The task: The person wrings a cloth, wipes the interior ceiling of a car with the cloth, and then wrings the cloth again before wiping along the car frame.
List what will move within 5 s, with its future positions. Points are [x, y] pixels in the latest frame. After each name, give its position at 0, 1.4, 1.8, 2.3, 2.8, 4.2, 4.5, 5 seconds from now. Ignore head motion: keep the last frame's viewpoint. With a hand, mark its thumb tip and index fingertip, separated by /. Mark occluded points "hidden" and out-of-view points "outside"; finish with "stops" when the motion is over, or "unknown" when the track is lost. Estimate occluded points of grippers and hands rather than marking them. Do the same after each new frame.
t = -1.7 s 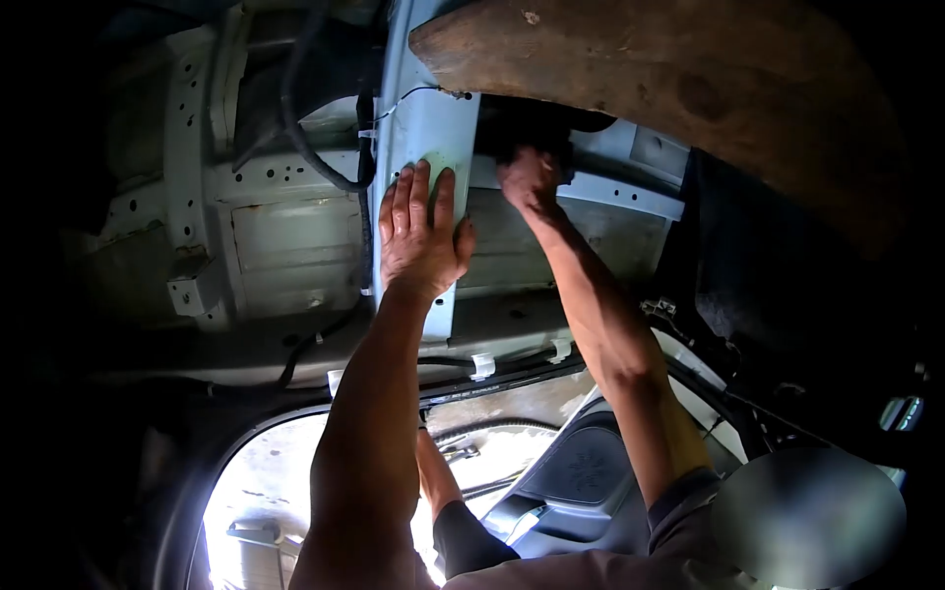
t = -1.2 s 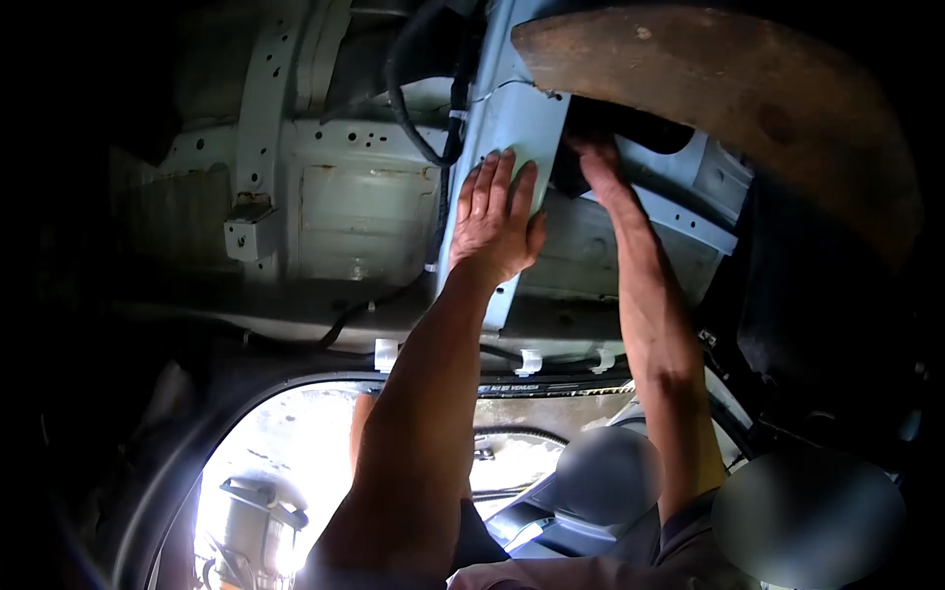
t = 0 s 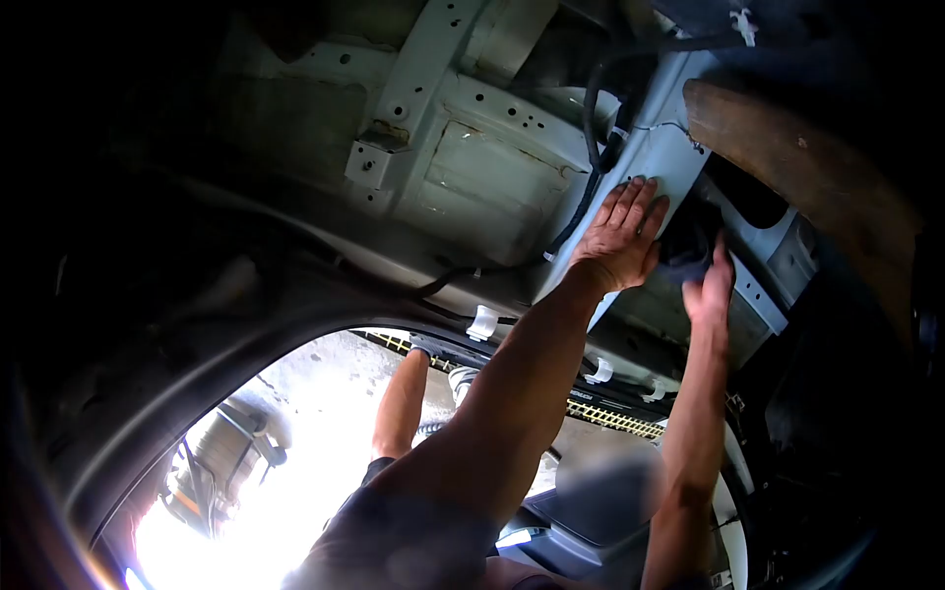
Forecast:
dark cloth: [688, 243] [527, 10] outside [509, 40] [545, 75] [496, 64] [433, 16] outside
left hand: [654, 252]/[663, 200] [530, 48]/[522, 2] [568, 14]/outside [474, 67]/[493, 45] [546, 115]/[550, 96] [519, 96]/[515, 76] [441, 12]/[424, 5] outside
right hand: [717, 231]/[705, 223] [635, 164]/[659, 134] [631, 164]/[654, 132] [622, 164]/[656, 134] [631, 164]/[651, 131] [641, 165]/[657, 130] [639, 163]/[657, 129] [628, 154]/[654, 126]

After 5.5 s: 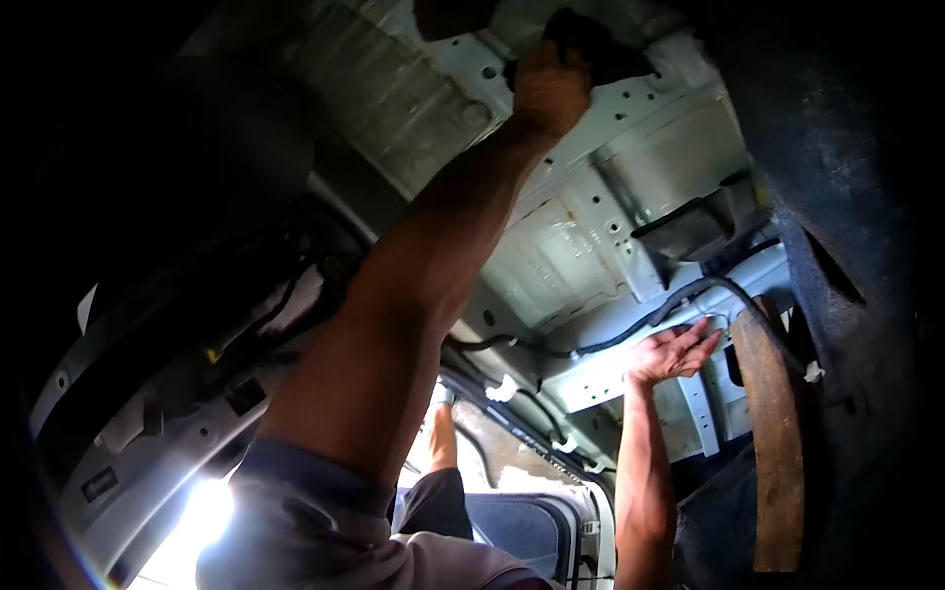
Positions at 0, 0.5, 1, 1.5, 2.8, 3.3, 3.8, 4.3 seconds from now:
dark cloth: [592, 52] [569, 220] [436, 49] [397, 55] hidden [440, 229] [544, 246] [571, 313]
left hand: [589, 73]/[569, 51] [556, 233]/[556, 222] [402, 84]/[385, 63] [389, 38]/[358, 25] [398, 166]/[383, 167] [411, 221]/[406, 213] [539, 249]/[537, 233] [557, 315]/[557, 303]

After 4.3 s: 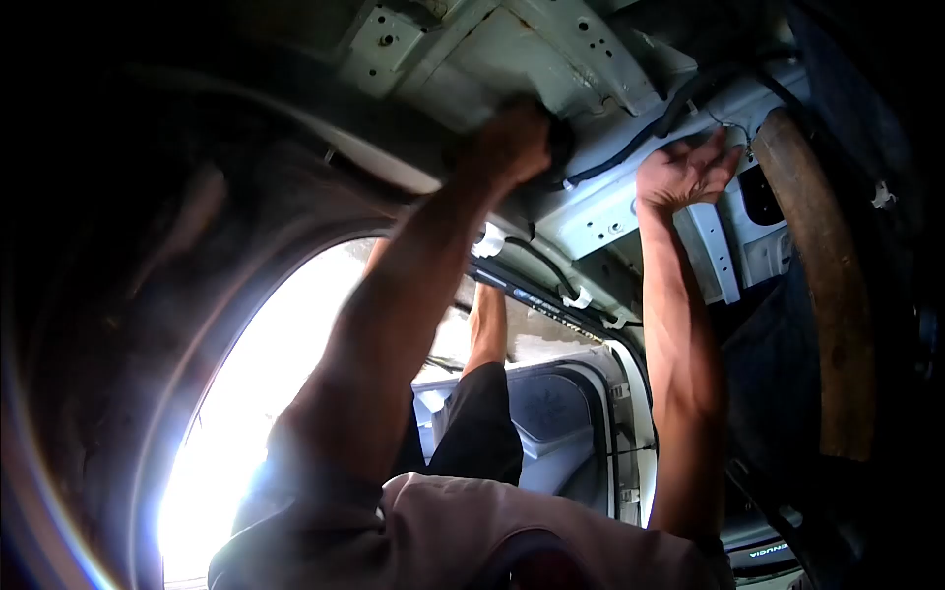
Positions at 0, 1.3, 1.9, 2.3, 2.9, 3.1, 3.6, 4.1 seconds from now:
dark cloth: [552, 140] [505, 67] [507, 35] [465, 86] [536, 153] [520, 110] [540, 91] outside
left hand: [535, 145]/[532, 132] [493, 77]/[491, 46] [505, 52]/[514, 10] [454, 108]/[451, 74] [533, 173]/[527, 164] [526, 130]/[516, 111] [581, 112]/[576, 75] [555, 14]/outside

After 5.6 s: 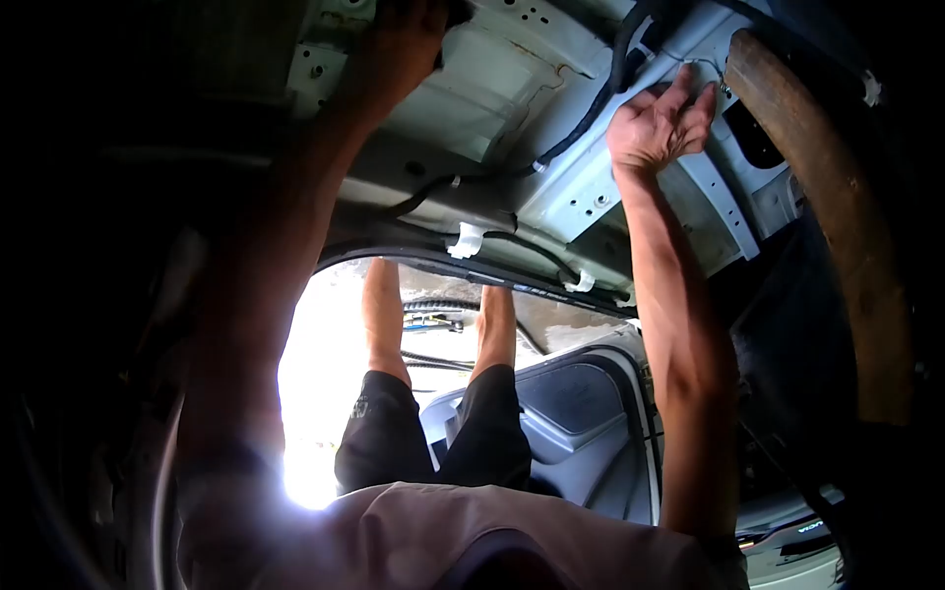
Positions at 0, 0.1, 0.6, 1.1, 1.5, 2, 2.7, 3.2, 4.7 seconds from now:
dark cloth: [442, 19] [418, 72] [406, 152] [458, 303] [525, 435] [500, 447] [504, 460] [501, 487] outside
left hand: [428, 37]/[434, 14] [413, 78]/[417, 57] [431, 127]/[410, 110] [475, 292]/[466, 272] [514, 449]/[508, 440] [500, 474]/[508, 415] [481, 433]/[491, 421] [470, 435]/[472, 427] outside
right hand: [653, 92]/[685, 65] [651, 91]/[683, 65] [655, 92]/[691, 79] [633, 156]/[662, 131] [543, 404]/[511, 385] [528, 454]/[516, 434] [524, 495]/[514, 487] [536, 528]/[519, 525] outside

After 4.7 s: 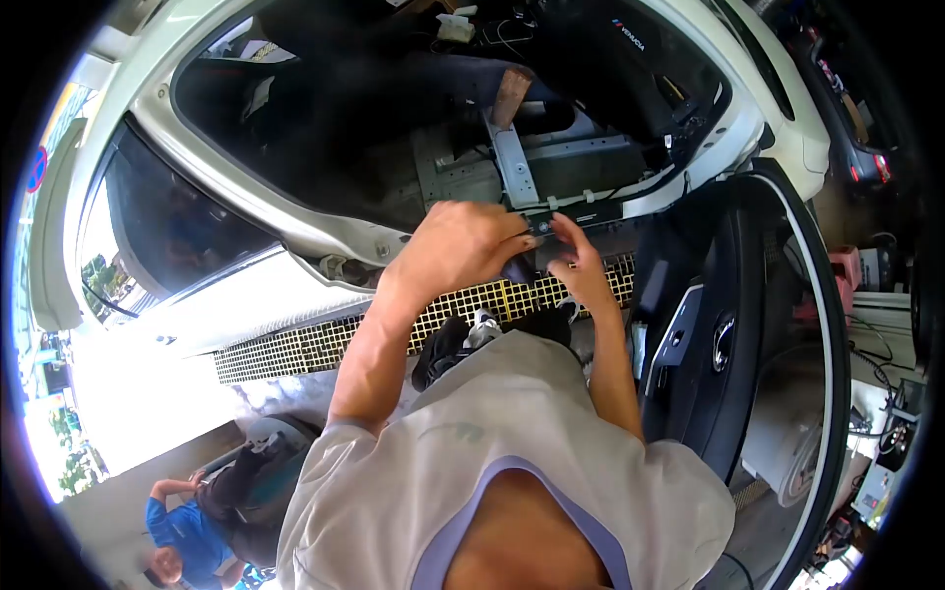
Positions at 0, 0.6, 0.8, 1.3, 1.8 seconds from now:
dark cloth: [529, 251] [468, 205] [444, 200] [436, 233] [470, 256]
left hand: [520, 242]/[514, 237] [466, 157]/[456, 139] [411, 145]/[398, 133] [360, 196]/[350, 200] [459, 288]/[418, 187]
right hand: [553, 264]/[556, 219] [466, 268]/[466, 230] [481, 273]/[481, 224] [509, 261]/[505, 237] [473, 265]/[450, 206]

